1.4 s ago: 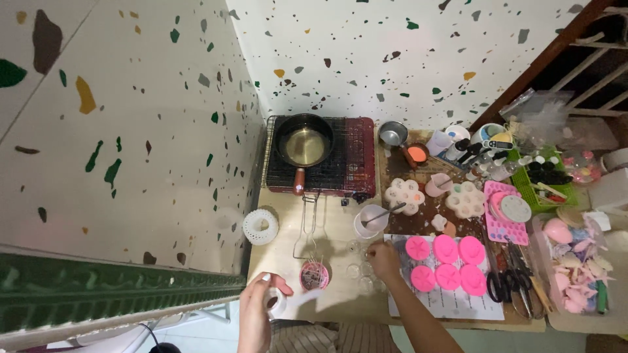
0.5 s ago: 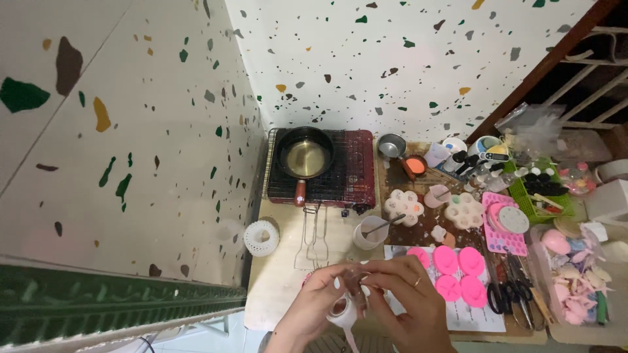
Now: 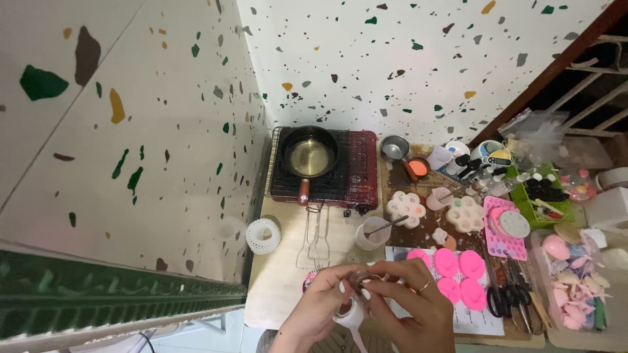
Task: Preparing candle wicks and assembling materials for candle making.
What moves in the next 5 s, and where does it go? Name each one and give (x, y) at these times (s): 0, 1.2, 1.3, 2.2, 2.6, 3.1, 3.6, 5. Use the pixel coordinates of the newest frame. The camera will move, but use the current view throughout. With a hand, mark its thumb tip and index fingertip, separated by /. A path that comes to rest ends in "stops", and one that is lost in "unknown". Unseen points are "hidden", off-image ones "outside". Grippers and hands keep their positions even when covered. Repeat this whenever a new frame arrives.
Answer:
white roll of adhesive dots: (347, 312) (351, 294) (345, 290) (260, 294) (258, 282) (263, 290) (267, 291) (373, 264)
clear tealight cup: (357, 282) (362, 271) (359, 266) (367, 257) stops
short wick with metal tab: (360, 284) (362, 267) (358, 262) (367, 257) stops
left hand: (350, 279)/(370, 271) (352, 259)/(362, 275) (351, 256)/(362, 268) (248, 301)/(254, 271) (248, 287)/(250, 266) (251, 292)/(252, 274) (257, 293)/(260, 274) (367, 262)/(363, 257)
right hand: (372, 298)/(369, 282) (369, 272)/(370, 265) (368, 271)/(363, 259) (368, 264)/(370, 256) (325, 291)/(322, 287) (317, 289)/(309, 288) (316, 289)/(312, 288) (383, 320)/(382, 313)

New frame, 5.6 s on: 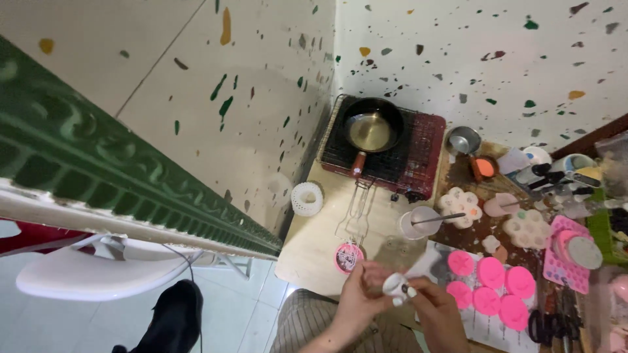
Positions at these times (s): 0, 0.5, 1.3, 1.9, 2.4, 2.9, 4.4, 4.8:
white roll of adhesive dots: (395, 286) (389, 344) outside (403, 325) (416, 269) (400, 267) (400, 283) (387, 269)
short wick with metal tab: hidden hidden hidden (343, 255) (420, 245) (432, 264) (423, 254) (418, 254)
left hand: (396, 298)/(381, 267) (296, 277)/(294, 278) (302, 272)/(291, 272) (342, 258)/(341, 246) (429, 287)/(418, 241) (389, 266)/(411, 243) (416, 297)/(409, 255) (400, 287)/(402, 235)
right hand: (412, 296)/(408, 289) (395, 338)/(387, 338) (392, 347)/(384, 347) (409, 304)/(397, 302) (431, 261)/(427, 250) (440, 271)/(434, 264) (428, 267)/(437, 258) (428, 260)/(420, 254)

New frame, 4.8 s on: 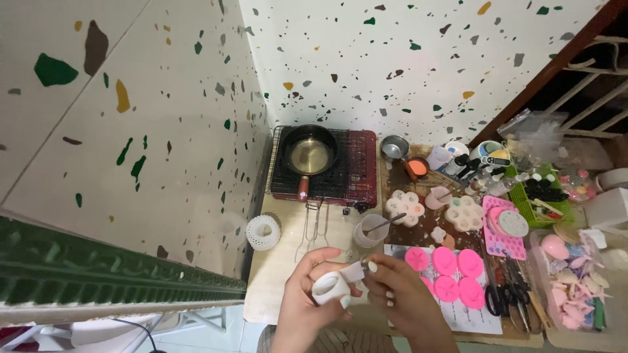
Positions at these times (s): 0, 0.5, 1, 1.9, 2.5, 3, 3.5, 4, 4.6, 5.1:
white roll of adhesive dots: (331, 288) (276, 278) (264, 319) (352, 321) (351, 320) (337, 295) (254, 299) (247, 295) (246, 307) (248, 306)
clear tealight cup: hidden (381, 264) (379, 270) (364, 277) (361, 279) (375, 248) (380, 266) (375, 264) stops
short wick with metal tab: (365, 265) (401, 252) (382, 268) (366, 276) (362, 279) (375, 248) (380, 266) (375, 264) stops
left hand: (344, 304)/(338, 253) (287, 284)/(285, 260) (260, 293)/(259, 290) (357, 290)/(369, 272) (356, 288)/(367, 271) (337, 266)/(349, 251) (244, 305)/(248, 275) (243, 301)/(239, 282) (244, 310)/(241, 293) (245, 310)/(243, 292)
right hand: (374, 268)/(367, 264) (406, 254)/(400, 251) (382, 270)/(382, 264) (377, 285)/(379, 275) (372, 293)/(373, 280) (381, 258)/(381, 251) (380, 268)/(382, 265) (326, 291)/(324, 286) (311, 293)/(309, 289) (317, 287)/(315, 284)

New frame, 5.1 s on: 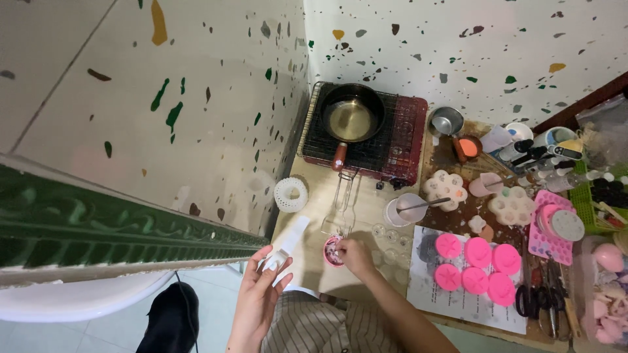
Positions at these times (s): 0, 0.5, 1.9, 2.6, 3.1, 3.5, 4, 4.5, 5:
white roll of adhesive dots: (275, 263) (282, 254) (381, 259) (368, 272) (371, 272) (375, 268) (369, 268) (369, 263) (359, 252)
short wick with metal tab: (337, 249) (337, 249) (397, 258) (406, 255) (399, 253) (405, 248) (399, 248) (402, 250) (408, 252)
left hand: (272, 266)/(271, 248) (280, 257)/(277, 241) (391, 270)/(380, 226) (382, 280)/(363, 225) (386, 282)/(364, 226) (391, 279)/(366, 225) (381, 282)/(367, 225) (378, 276)/(369, 223) (370, 263)/(360, 217)
right hand: (339, 252)/(337, 248) (340, 251)/(339, 247) (401, 271)/(403, 261) (410, 263)/(410, 255) (407, 261)/(411, 252) (411, 256)/(417, 249) (402, 254)/(399, 248) (407, 255)/(392, 239) (415, 258)/(399, 238)

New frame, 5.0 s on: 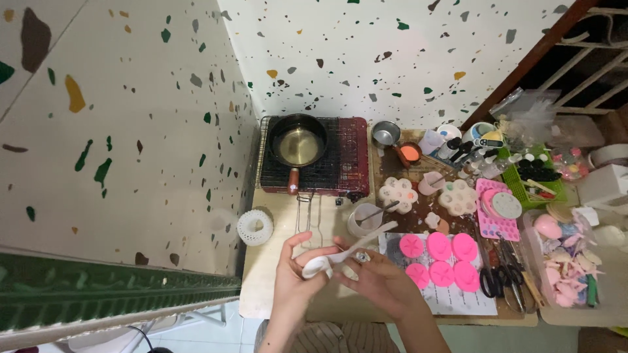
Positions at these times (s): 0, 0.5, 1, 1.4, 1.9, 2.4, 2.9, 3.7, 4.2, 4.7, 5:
white roll of adhesive dots: (316, 268) (268, 287) (290, 309) (319, 306) (323, 326) (329, 325) (315, 289) (246, 297) (242, 295) (251, 293) (251, 295)
clear tealight cup: hidden (351, 269) (341, 274) (331, 274) (331, 289) (335, 289) (360, 244) (348, 257) (343, 255) stops
short wick with metal tab: (361, 257) (356, 272) (344, 276) (338, 280) (334, 292) (336, 293) (360, 244) (348, 257) (343, 255) stops
left hand: (327, 275)/(311, 234) (259, 258)/(269, 267) (298, 285)/(301, 275) (327, 277)/(343, 256) (330, 297)/(348, 271) (326, 303)/(352, 272) (320, 263)/(330, 242) (229, 288)/(238, 281) (225, 292)/(232, 280) (235, 292)/(242, 275) (236, 294)/(242, 277)
right hand: (368, 261)/(351, 246) (357, 275)/(355, 266) (348, 281)/(342, 274) (367, 322)/(359, 315) (347, 302)/(345, 291) (351, 297)/(348, 288) (366, 251)/(364, 244) (347, 261)/(347, 259) (344, 260)/(347, 257) (311, 279)/(306, 272) (310, 280)/(303, 272)

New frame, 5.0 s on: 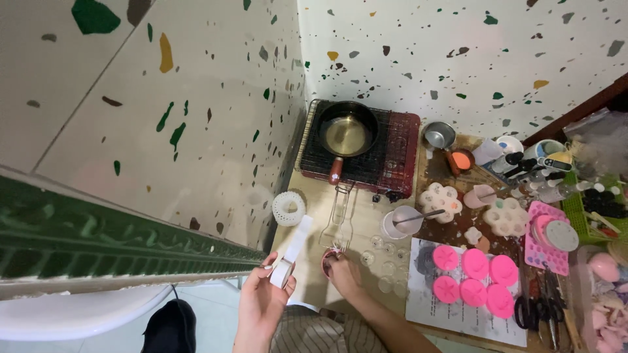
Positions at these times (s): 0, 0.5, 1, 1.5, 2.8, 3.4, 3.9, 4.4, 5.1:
white roll of adhesive dots: (281, 274) (282, 269) (337, 247) (374, 260) (394, 270) (385, 267) (382, 266) (358, 247) (306, 244)
short wick with metal tab: hidden (332, 261) (356, 274) (403, 286) (417, 255) (412, 247) (413, 259) (420, 264) (427, 263)
left hand: (267, 269)/(274, 254) (269, 263)/(276, 251) (330, 248)/(325, 227) (379, 273)/(356, 217) (394, 285)/(389, 224) (388, 284)/(388, 223) (385, 283)/(386, 225) (370, 264)/(361, 213) (323, 239)/(322, 238)
right hand: (332, 270)/(326, 261) (333, 263)/(336, 259) (366, 276)/(359, 269) (407, 290)/(408, 283) (420, 265)/(427, 254) (417, 256)/(414, 249) (417, 262)/(398, 248) (428, 264)/(409, 253) (435, 263)/(426, 259)

